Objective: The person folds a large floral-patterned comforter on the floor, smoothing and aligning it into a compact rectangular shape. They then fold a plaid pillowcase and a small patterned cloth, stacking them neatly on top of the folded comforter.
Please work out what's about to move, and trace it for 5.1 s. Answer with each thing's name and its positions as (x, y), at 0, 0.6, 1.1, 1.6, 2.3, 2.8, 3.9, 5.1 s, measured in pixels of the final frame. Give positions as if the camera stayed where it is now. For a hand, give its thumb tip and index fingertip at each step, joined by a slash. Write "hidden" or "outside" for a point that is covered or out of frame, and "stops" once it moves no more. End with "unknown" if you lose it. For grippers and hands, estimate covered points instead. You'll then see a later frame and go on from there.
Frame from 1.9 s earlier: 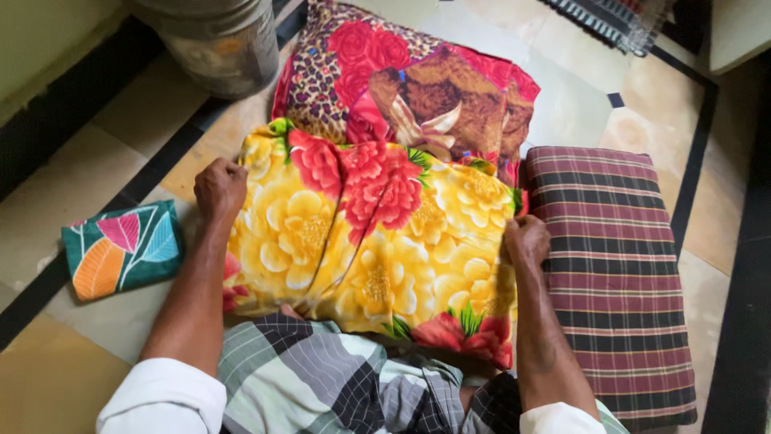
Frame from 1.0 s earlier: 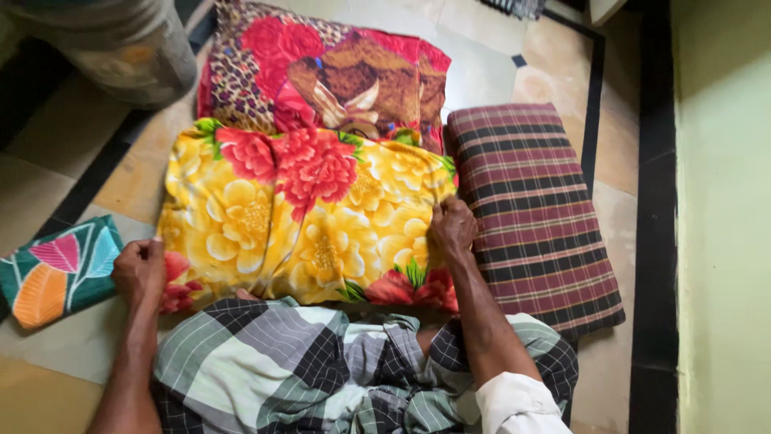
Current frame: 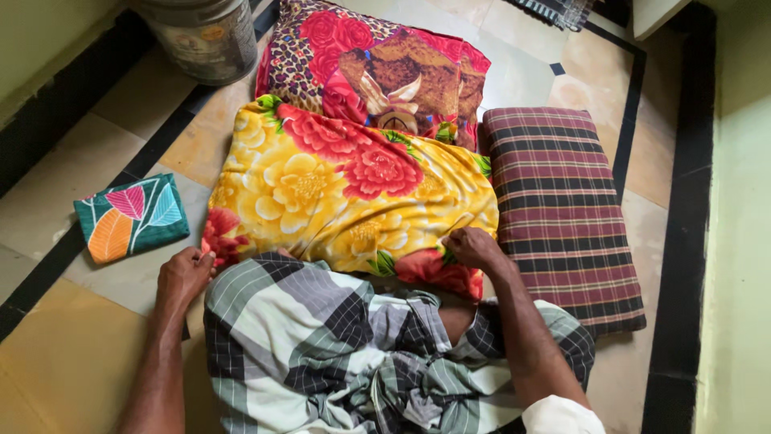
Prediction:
pillow in yellow floral cover: (352, 193) (357, 201) (346, 185) (351, 186) (351, 185) (347, 182) (350, 176) (348, 175)
left hand: (212, 255)/(206, 265) (226, 254)/(225, 260) (193, 229)/(179, 238) (199, 243)/(184, 238) (205, 221)/(196, 227) (235, 146)/(222, 144) (239, 128)/(230, 130) (218, 71)/(219, 66)
right hand: (445, 242)/(457, 247) (468, 285)/(474, 285) (468, 282)/(474, 278) (460, 231)/(473, 232) (448, 246)/(449, 248) (441, 161)/(447, 157) (453, 144)/(458, 141) (450, 126)/(454, 129)

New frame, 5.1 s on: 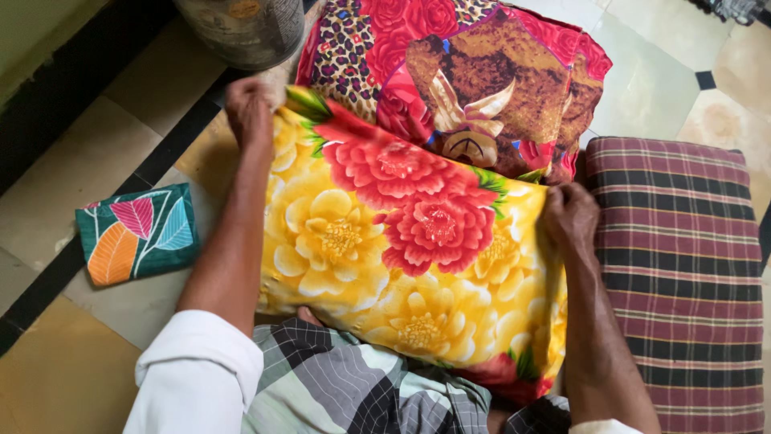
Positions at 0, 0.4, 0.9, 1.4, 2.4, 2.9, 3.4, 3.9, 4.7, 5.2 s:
pillow in yellow floral cover: (407, 241) (404, 245) (394, 265) (409, 297) (417, 349) (406, 392) outside (370, 258) (371, 260) (386, 284)
left hand: (258, 90)/(260, 81) (349, 167)/(343, 139) (337, 278)/(332, 220) (289, 349)/(297, 323) (237, 296)/(259, 249) outside outside (188, 155)/(198, 161) (202, 295)/(199, 272) (332, 323)/(317, 268)
right hand: (554, 188)/(557, 189) (482, 216)/(489, 192) (492, 275)/(522, 246) (396, 373)/(411, 334) (429, 413)/(494, 387) (521, 383)/(554, 380) outside (563, 200)/(580, 166) (510, 311)/(525, 303) (511, 330)/(525, 308)

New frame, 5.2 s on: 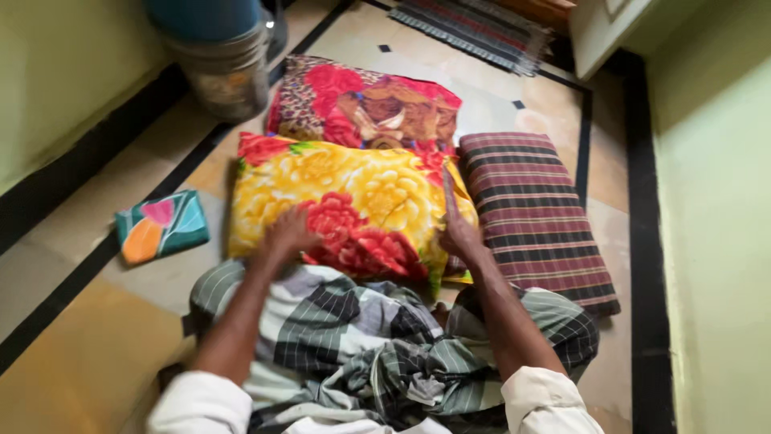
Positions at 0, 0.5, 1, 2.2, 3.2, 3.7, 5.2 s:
pillow in yellow floral cover: (349, 211) (344, 211) (350, 208) (367, 212) (375, 219) (373, 217) (368, 194)
left hand: (318, 239)/(306, 205) (392, 252)/(384, 215) (425, 258)/(429, 244) (269, 190)/(255, 191) (258, 215)/(256, 219) (262, 217)/(260, 223) (374, 208)/(373, 179)
right hand: (434, 235)/(440, 226) (429, 209)/(429, 210) (433, 227)/(436, 225) (454, 229)/(470, 230) (458, 228)/(468, 227) (468, 207)/(473, 211) (480, 178)/(483, 180)

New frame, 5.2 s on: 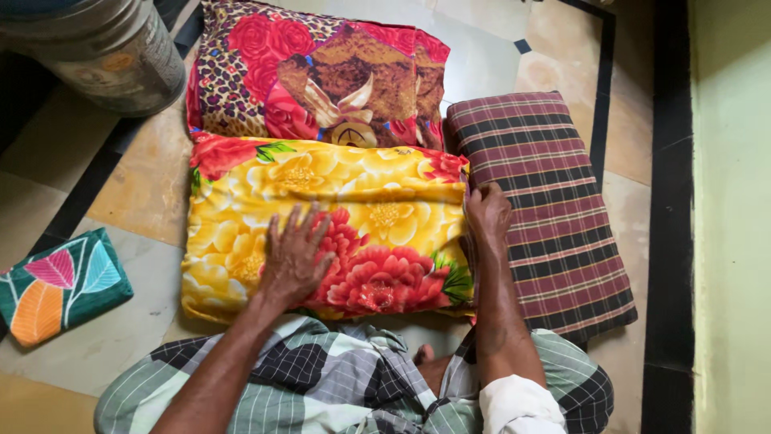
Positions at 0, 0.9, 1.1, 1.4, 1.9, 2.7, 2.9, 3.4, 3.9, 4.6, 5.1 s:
pillow in yellow floral cover: (328, 227) (321, 235) (322, 232) (326, 237) (326, 237) (328, 244) (329, 241) (325, 254) (343, 239) (336, 236) (314, 236)
left hand: (335, 257)/(331, 216) (378, 312)/(388, 266) (377, 311)/(389, 274) (381, 303)/(383, 293) (388, 322)/(385, 311) (314, 268)/(307, 232) (312, 247)/(291, 213) (296, 185)/(259, 157) (334, 207)/(313, 180) (326, 234)/(304, 201) (287, 313)/(254, 237)
right hand: (477, 189)/(481, 189) (439, 191)/(452, 189) (458, 199)/(467, 202) (475, 196)/(486, 206) (456, 260)/(458, 265) (318, 233)/(321, 201) (344, 220)/(362, 188) (432, 170)/(459, 142) (362, 210)/(377, 181) (354, 213)/(371, 186) (322, 306)/(344, 243)

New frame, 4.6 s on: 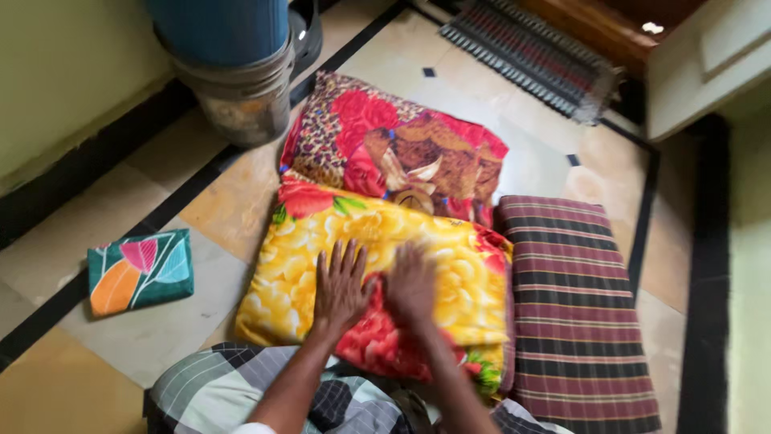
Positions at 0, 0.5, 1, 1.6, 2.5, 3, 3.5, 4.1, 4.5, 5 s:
pillow in yellow floral cover: (381, 283) (363, 279) (367, 275) (368, 270) (364, 268) (355, 263) (357, 261) (352, 264) (354, 257) (356, 254)
left hand: (374, 279)/(361, 246) (321, 346)/(310, 269) (325, 292)/(296, 248) (332, 301)/(312, 261) (439, 381)/(460, 335) (416, 366)/(441, 331) (410, 360)/(441, 330) (415, 362)/(441, 329) (449, 352)/(449, 338) (459, 355)/(450, 352)
right hand: (400, 265)/(419, 244) (356, 347)/(387, 291) (363, 303)/(385, 265) (387, 283)/(410, 256) (465, 318)/(456, 303) (474, 323)/(492, 310) (496, 324)/(496, 328) (497, 343)/(495, 346) (486, 295)/(494, 295) (480, 246)/(496, 258)

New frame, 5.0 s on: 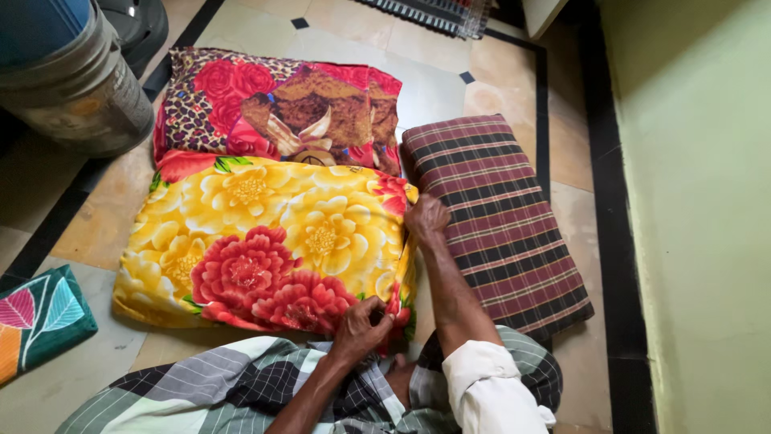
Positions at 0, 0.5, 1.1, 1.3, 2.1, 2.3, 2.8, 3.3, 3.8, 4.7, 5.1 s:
pillow in yellow floral cover: (267, 244) (275, 245) (270, 252) (275, 248) (273, 252) (270, 249) (266, 256) (265, 260) (271, 257) (275, 251) (286, 253)
left hand: (391, 315)/(383, 314) (377, 315)/(375, 313) (393, 331)/(389, 325) (395, 338)/(397, 334) (365, 322)/(364, 311) (353, 315)/(354, 306) (367, 312)/(356, 275) (380, 329)/(371, 286) (385, 324)/(374, 283) (322, 272)/(311, 239) (211, 260)/(162, 253)
right hand: (401, 198)/(421, 206) (438, 195)/(437, 188) (442, 173)/(436, 170) (437, 169)/(431, 162) (382, 185)/(379, 172) (419, 199)/(420, 186) (427, 225)/(436, 210) (367, 218)/(379, 195) (367, 191)/(374, 181) (370, 237)/(385, 213) (375, 236)/(391, 212)

